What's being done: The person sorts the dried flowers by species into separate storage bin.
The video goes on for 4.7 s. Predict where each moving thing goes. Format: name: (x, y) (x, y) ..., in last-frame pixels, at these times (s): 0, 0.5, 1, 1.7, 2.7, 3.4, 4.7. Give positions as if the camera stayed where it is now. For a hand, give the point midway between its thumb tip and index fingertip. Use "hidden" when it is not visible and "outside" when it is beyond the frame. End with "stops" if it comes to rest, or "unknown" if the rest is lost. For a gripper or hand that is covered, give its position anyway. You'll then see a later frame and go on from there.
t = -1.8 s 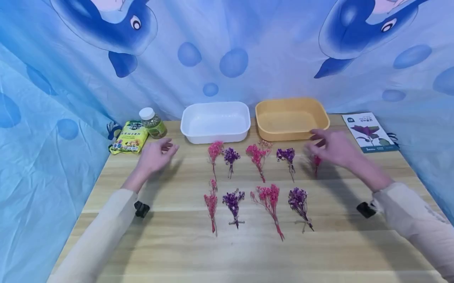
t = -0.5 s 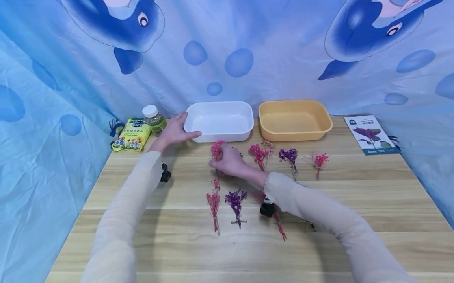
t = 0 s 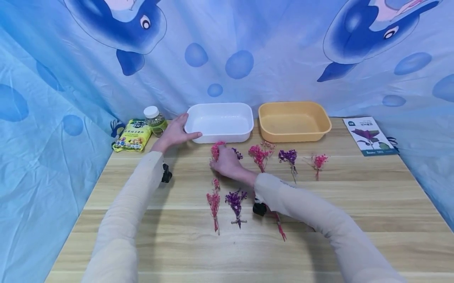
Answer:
pink dried flower sprig: (216, 153) (213, 153) (213, 153) (215, 147) (214, 128) (212, 118) (209, 131)
right hand: (210, 158) (208, 158) (209, 159) (210, 151) (216, 135) (215, 123) (212, 125)

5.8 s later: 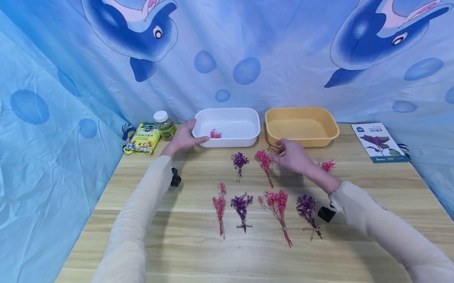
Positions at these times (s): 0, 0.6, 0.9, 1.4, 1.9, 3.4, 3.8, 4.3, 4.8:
pink dried flower sprig with pale tips: (265, 162) (265, 162) (265, 161) (262, 161) (265, 160) (239, 126) (230, 118) (226, 119) (221, 125)
right hand: (270, 150) (268, 160) (262, 160) (260, 164) (262, 162) (237, 130) (228, 121) (223, 123) (220, 128)

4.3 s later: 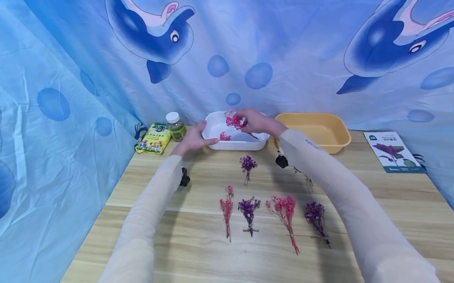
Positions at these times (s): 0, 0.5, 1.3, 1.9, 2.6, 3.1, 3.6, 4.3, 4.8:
pink dried flower sprig with pale tips: (237, 122) (232, 128) (231, 134) stops
small pink dried flower sprig: (339, 175) (339, 175) (339, 175) (339, 175) (339, 175) (339, 175) (339, 174) (339, 173) (334, 160)
right hand: (234, 125) (230, 131) (244, 119) (301, 128) (343, 159) (341, 175) (336, 176) (335, 174) (328, 162)

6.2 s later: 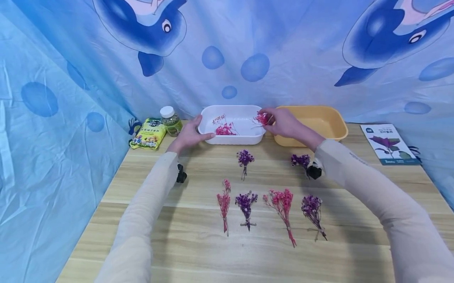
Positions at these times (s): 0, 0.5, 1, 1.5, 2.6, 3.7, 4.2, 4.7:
small pink dried flower sprig: (262, 119) (247, 119) (243, 121) (244, 127) stops
slender pink dried flower sprig: (224, 204) (224, 204) (224, 204) (224, 204) (224, 203) (217, 201) (214, 203) (212, 204)
right hand: (258, 121) (242, 119) (239, 121) (239, 119) (221, 201) (213, 208) (213, 211) (212, 212)

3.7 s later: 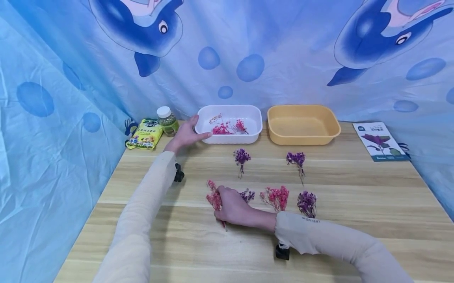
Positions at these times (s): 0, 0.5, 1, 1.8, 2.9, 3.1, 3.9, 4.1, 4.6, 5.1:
slender pink dried flower sprig: (215, 200) (212, 201) (210, 203) (230, 168) (237, 112) (235, 114) (230, 126) stops
right hand: (211, 206) (211, 209) (211, 210) (226, 174) (236, 114) (234, 115) (245, 116) (263, 122) (284, 171) (278, 205)

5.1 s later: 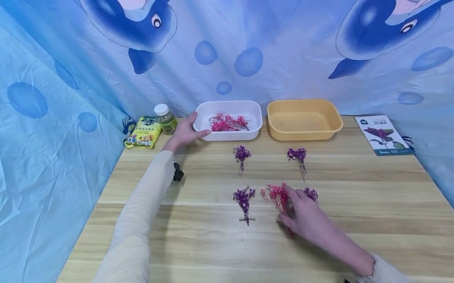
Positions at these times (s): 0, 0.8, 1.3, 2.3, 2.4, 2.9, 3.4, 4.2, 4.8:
large pink dried flower sprig: (278, 199) (275, 196) (278, 193) (270, 145) (266, 141) (253, 111) (238, 105) (233, 108) (229, 116)
right hand: (279, 203) (274, 201) (278, 197) (271, 147) (267, 143) (255, 113) (238, 106) (234, 109) (233, 110)

